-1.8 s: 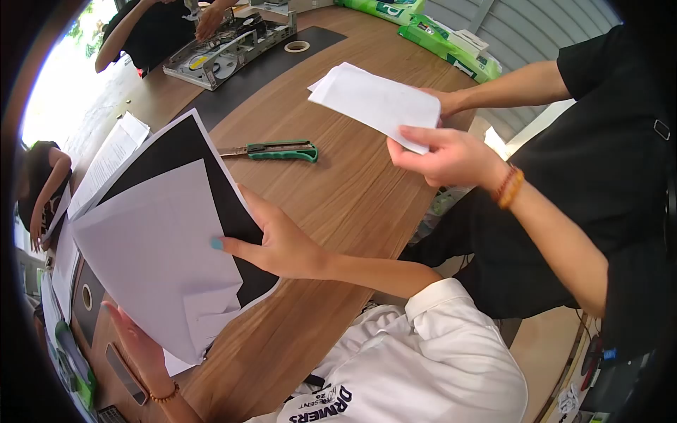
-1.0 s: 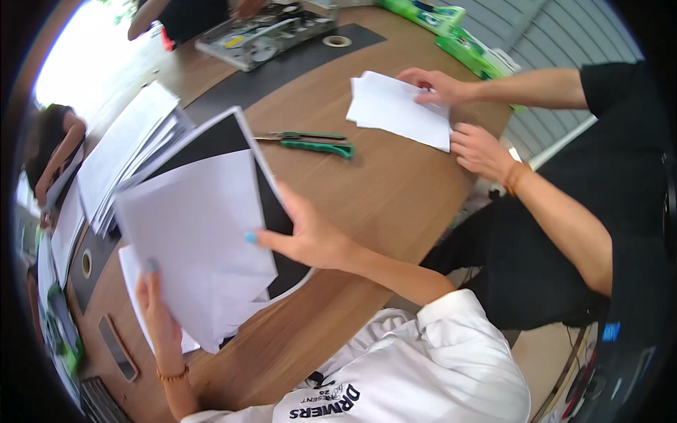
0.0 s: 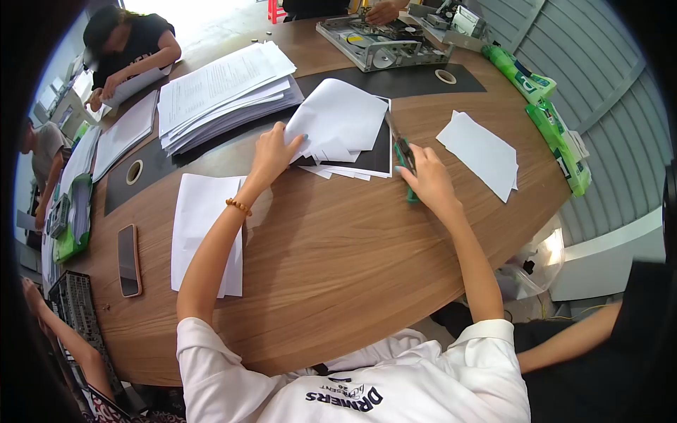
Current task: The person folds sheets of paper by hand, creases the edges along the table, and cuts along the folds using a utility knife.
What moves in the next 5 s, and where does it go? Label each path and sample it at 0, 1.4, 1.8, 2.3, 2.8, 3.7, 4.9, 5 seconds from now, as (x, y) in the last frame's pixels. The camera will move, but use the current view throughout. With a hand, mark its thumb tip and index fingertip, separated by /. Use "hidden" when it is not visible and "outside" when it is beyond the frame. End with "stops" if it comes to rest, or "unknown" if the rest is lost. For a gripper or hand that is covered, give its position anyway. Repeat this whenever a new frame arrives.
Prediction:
white paper sheet: (208, 233) (267, 241) (264, 276) (282, 284) (273, 261) (302, 253) (305, 239) (306, 238)
green utility knife: (404, 157) (423, 160) stops
left hand: (303, 136)/(288, 134) (236, 214)/(217, 198) (236, 238)/(237, 228) (265, 224)/(268, 220) (235, 210)/(237, 212) (269, 218)/(272, 222) (264, 251)/(260, 248) (264, 249)/(258, 246)
right hand: (401, 171)/(414, 149) (293, 281)/(277, 249) (320, 214)/(316, 176) (268, 203)/(282, 202) (298, 197)/(305, 194) (275, 172)/(285, 170) (296, 161)/(302, 162) (299, 161)/(306, 161)

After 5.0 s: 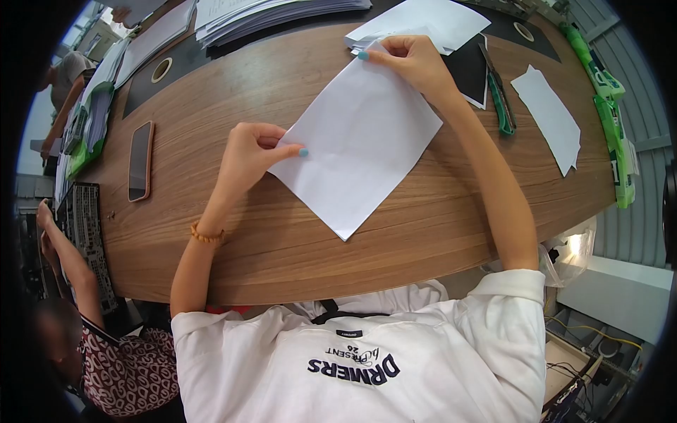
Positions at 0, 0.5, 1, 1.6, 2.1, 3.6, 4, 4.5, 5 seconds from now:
bundle of white and black papers: (439, 30) (439, 30) (439, 30) (439, 30) (439, 30) (436, 53) (447, 62) stops
white paper sheet: (358, 143) (352, 162) (351, 165) (349, 175) (319, 170) (228, 149) stops
white sheet with printed form: hidden hidden hidden hidden hidden outside outside (423, 166) (425, 210)
left hand: (302, 150)/(294, 146) (298, 153)/(300, 114) (340, 214)/(342, 160) (322, 228)/(319, 168) (277, 236)/(244, 151) (377, 41)/outside outside (244, 160)/(259, 148) (409, 260)/(433, 238)
right hand: (365, 56)/(371, 60) (366, 80)/(383, 77) (375, 89)/(387, 79) (393, 134)/(385, 110) (314, 146)/(306, 111) unknown

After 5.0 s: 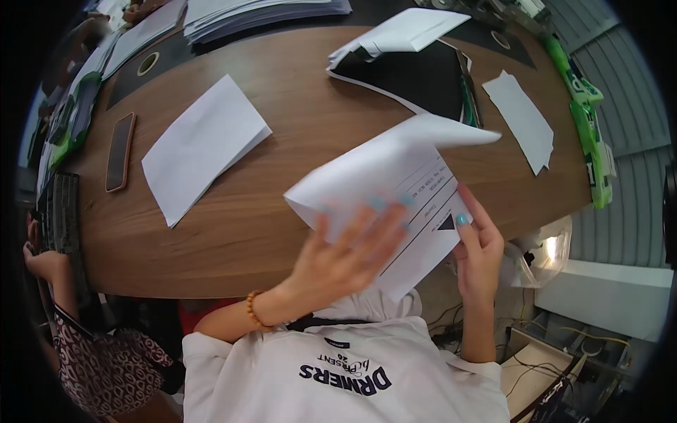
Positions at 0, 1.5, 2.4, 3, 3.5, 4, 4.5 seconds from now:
white sheet with printed form: (391, 201) (318, 217) (314, 160) (238, 102) (249, 103) (273, 106) (297, 153)
left hand: (375, 250)/(399, 227) (269, 150)/(236, 103) (328, 125)/(335, 116) (271, 72)/(280, 73) (275, 72)/(283, 75) (273, 63)/(262, 90) (297, 85)/(286, 101)
right hand: (456, 222)/(460, 190) (381, 200)/(394, 199) (364, 93)/(362, 60) (320, 37)/(323, 42) (316, 35)/(320, 38) (325, 32)/(325, 35) (337, 72)/(337, 68)

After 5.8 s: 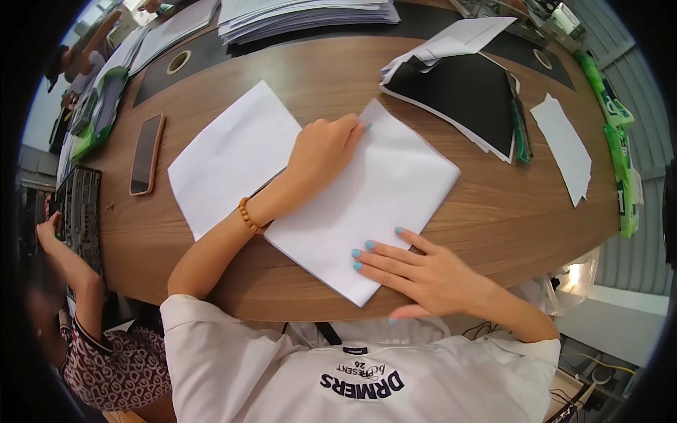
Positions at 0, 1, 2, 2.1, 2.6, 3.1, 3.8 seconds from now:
bundle of white and black papers: (455, 85) (455, 85) (455, 85) (455, 85) (453, 80) (439, 72) (444, 65)
white sheet with printed form: (360, 206) (361, 211) (306, 164) stops
left hand: (361, 125)/(345, 138) (365, 129)/(348, 137) (211, 287)/(246, 273) (242, 286)/(276, 272) (433, 59)/(426, 41) (386, 28)/(380, 27) (415, 46)/(420, 8)
right hand: (386, 326)/(362, 266) (428, 259)/(425, 194) (535, 175)/(534, 150) (539, 144)/(536, 127) (447, 60)/(445, 46) (430, 54)/(421, 42) (482, 42)/(475, 33)

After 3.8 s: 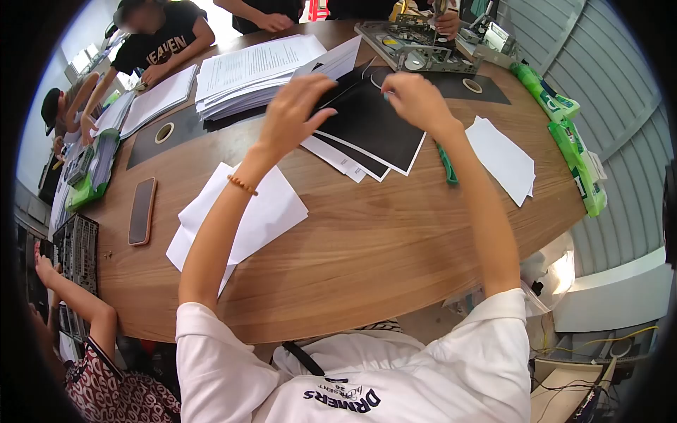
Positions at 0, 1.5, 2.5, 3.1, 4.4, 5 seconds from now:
bundle of white and black papers: (360, 122) (346, 140) stops
black-printed sheet with white back: (376, 125) (353, 243) (351, 250) stops
left hand: (333, 113)/(331, 83) (260, 171)/(271, 133) (317, 295)/(311, 271) (308, 300)/(292, 250) (308, 306)/(307, 268) (334, 271)/(312, 217)
right hand: (389, 93)/(384, 87) (389, 201)/(388, 183) (384, 305)/(368, 303) (365, 310)/(348, 307) (359, 313)/(341, 304) (360, 314)/(342, 305)

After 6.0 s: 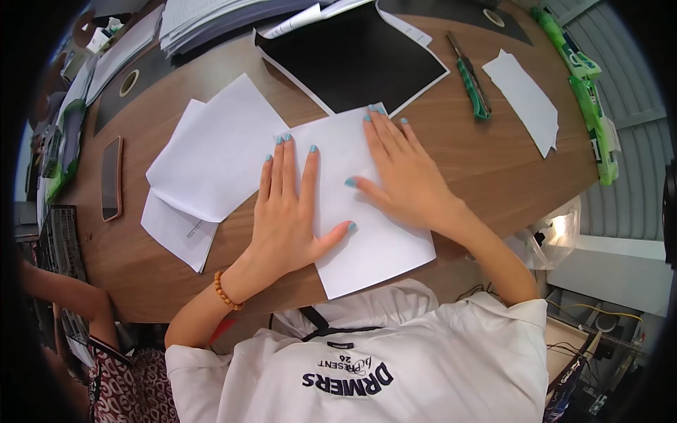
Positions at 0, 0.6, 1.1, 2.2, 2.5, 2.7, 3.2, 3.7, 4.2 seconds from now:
bundle of white and black papers: (349, 58) (349, 58) (349, 58) (355, 46) outside (369, 63) stops
black-printed sheet with white back: (354, 201) (355, 199) (340, 192) (221, 143) stops
black-printed sheet with white back: (354, 63) (354, 63) (354, 63) (356, 71) (362, 75) (405, 78) (393, 176) (405, 202) (382, 206)
left hand: (337, 221)/(310, 151) (342, 223)/(312, 154) (333, 240)/(277, 164) outside outside outside (359, 267)/(375, 233) (368, 287)/(372, 271) (314, 267)/(322, 231)
right hand: (355, 177)/(368, 113) (371, 231)/(398, 161) (371, 177)/(364, 161) (401, 26)/(422, 3) (395, 7)/outside (501, 16)/(501, 25) (488, 223)/(500, 228) (397, 286)/(411, 288) (360, 275)/(371, 279)

